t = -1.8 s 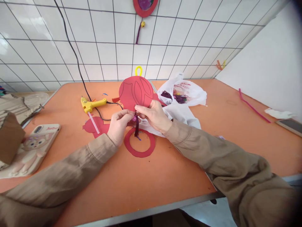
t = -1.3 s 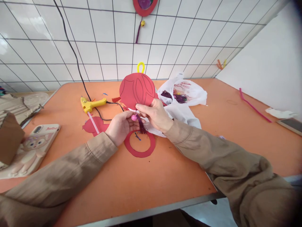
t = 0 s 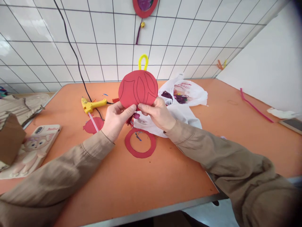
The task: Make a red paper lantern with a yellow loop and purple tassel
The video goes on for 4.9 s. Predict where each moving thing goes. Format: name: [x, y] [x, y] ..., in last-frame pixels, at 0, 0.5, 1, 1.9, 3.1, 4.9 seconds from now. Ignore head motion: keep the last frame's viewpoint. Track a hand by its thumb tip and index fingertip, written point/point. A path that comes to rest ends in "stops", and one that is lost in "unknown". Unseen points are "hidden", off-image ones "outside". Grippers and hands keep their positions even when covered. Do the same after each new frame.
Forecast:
red paper lantern with yellow loop: [138, 90] [121, 81] [123, 84] [131, 90] [130, 90] [122, 81]
purple tassel with pink bell: [134, 118] [126, 115] [129, 115] [136, 119] [138, 119] [130, 115]
left hand: [139, 105]/[139, 105] [127, 93]/[125, 93] [129, 94]/[128, 96] [139, 100]/[135, 103] [139, 100]/[135, 102] [136, 97]/[131, 96]
right hand: [135, 104]/[147, 111] [142, 96]/[148, 105] [136, 105]/[139, 109] [137, 110]/[141, 114] [142, 108]/[142, 112] [137, 98]/[138, 107]

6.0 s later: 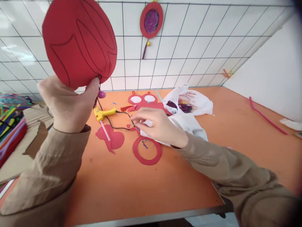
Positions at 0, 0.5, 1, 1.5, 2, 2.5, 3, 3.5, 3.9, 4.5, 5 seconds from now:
red paper lantern with yellow loop: [79, 41] [72, 54] [62, 52] [75, 67] [112, 82] [115, 84] [116, 89] stops
purple tassel with pink bell: [99, 98] [100, 97] [92, 93] [98, 97] [121, 109] [123, 112] [126, 112] stops
yellow hot glue gun: [102, 113] [103, 109] [104, 105] [149, 92] [164, 99] [157, 100] stops
left hand: [94, 82]/[89, 91] [94, 79]/[88, 78] [85, 73]/[80, 69] [96, 79]/[89, 75] [123, 93]/[121, 91] [125, 95]/[123, 93] [123, 95]/[125, 94] [124, 95]/[126, 93] [124, 95]/[126, 92] stops

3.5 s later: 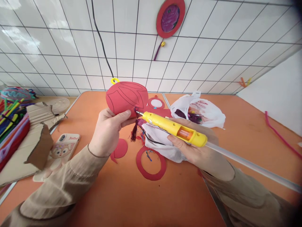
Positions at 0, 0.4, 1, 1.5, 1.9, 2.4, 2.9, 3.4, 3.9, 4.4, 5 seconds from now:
red paper lantern with yellow loop: [127, 98] [128, 98] [128, 99] [128, 99] [127, 101] [128, 100] [128, 99] [127, 92] [130, 94] stops
yellow hot glue gun: [175, 129] [174, 129] [175, 130] [174, 128] [171, 131] [171, 133] [170, 133] [174, 132] [171, 138] [170, 139] [168, 137]
left hand: [134, 110]/[137, 107] [134, 109]/[138, 106] [133, 110]/[137, 106] [134, 110]/[139, 105] [133, 110]/[137, 106] [134, 110]/[137, 106] [135, 110]/[138, 106] [130, 105]/[131, 106] [133, 105]/[133, 108] stops
right hand: [168, 137]/[166, 119] [168, 137]/[165, 120] [168, 137]/[165, 121] [168, 136]/[166, 120] [168, 134]/[165, 122] [165, 139]/[162, 123] [166, 136]/[163, 123] [168, 137]/[165, 122] [168, 140]/[160, 130] [169, 142]/[161, 129] [168, 141]/[161, 126]

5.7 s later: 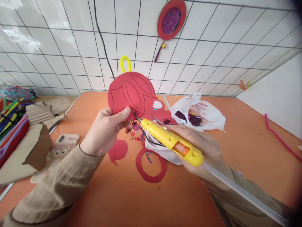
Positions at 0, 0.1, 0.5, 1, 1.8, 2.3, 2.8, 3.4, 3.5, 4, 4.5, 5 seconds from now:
red paper lantern with yellow loop: [132, 95] [132, 95] [133, 95] [131, 97] [110, 79] [125, 87] [137, 99] [158, 101] [158, 102] [157, 104] [160, 105] [159, 107]
purple tassel with pink bell: [133, 127] [134, 128] [134, 129] [135, 129] [119, 115] [132, 127] [137, 134] [164, 130] [164, 129] [156, 136] [164, 133] [166, 132]
yellow hot glue gun: [172, 141] [172, 141] [172, 140] [171, 141] [161, 117] [136, 118] [119, 118] stops
left hand: [133, 108]/[135, 110] [133, 108]/[135, 111] [136, 109]/[135, 111] [134, 108]/[134, 113] [111, 93]/[114, 94] [125, 101]/[127, 105] [135, 109]/[138, 117] [162, 113]/[164, 117] [161, 114]/[163, 117] [164, 118]/[163, 119] [166, 125]/[163, 128] [171, 131]/[166, 127]
right hand: [168, 146]/[164, 130] [168, 144]/[164, 130] [169, 141]/[164, 129] [171, 141]/[163, 130] [163, 122]/[158, 110] unknown

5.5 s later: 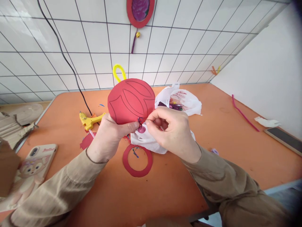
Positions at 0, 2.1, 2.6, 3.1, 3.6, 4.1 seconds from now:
red paper lantern with yellow loop: [131, 102] [133, 98] [135, 100] [136, 101] [140, 111] [126, 102]
left hand: [143, 124]/[141, 116] [140, 121]/[138, 113] [141, 121]/[138, 116] [146, 125]/[142, 120] [143, 128]/[143, 122] [136, 112]/[136, 109]
right hand: [150, 120]/[153, 128] [143, 124]/[145, 130] [145, 121]/[148, 132] [147, 122]/[151, 132] [146, 126]/[154, 134] [141, 125]/[147, 130]

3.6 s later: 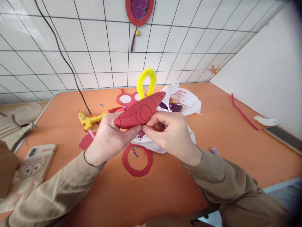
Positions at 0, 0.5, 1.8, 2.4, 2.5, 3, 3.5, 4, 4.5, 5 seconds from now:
red paper lantern with yellow loop: [140, 110] [126, 101] [127, 103] [131, 99] [128, 102] [133, 106] [137, 102] [138, 104] [140, 101] [140, 106]
purple tassel with pink bell: [141, 133] [138, 129] [136, 131] [142, 134] [137, 131] [136, 134] [138, 133] [138, 132] [137, 131] [132, 136]
left hand: [143, 128]/[143, 122] [136, 111]/[136, 108] [136, 110]/[138, 108] [143, 116]/[142, 112] [138, 111]/[140, 108] [141, 116]/[142, 109] [148, 124]/[140, 120] [144, 124]/[145, 118] [148, 129]/[146, 113] [143, 127]/[141, 117]
right hand: [146, 125]/[155, 134] [141, 125]/[147, 129] [139, 129]/[138, 125] [146, 126]/[141, 129] [151, 123]/[145, 123] [144, 112]/[143, 111] [145, 114]/[147, 115] [148, 116]/[148, 120] [146, 114]/[147, 115] [154, 112]/[151, 111]

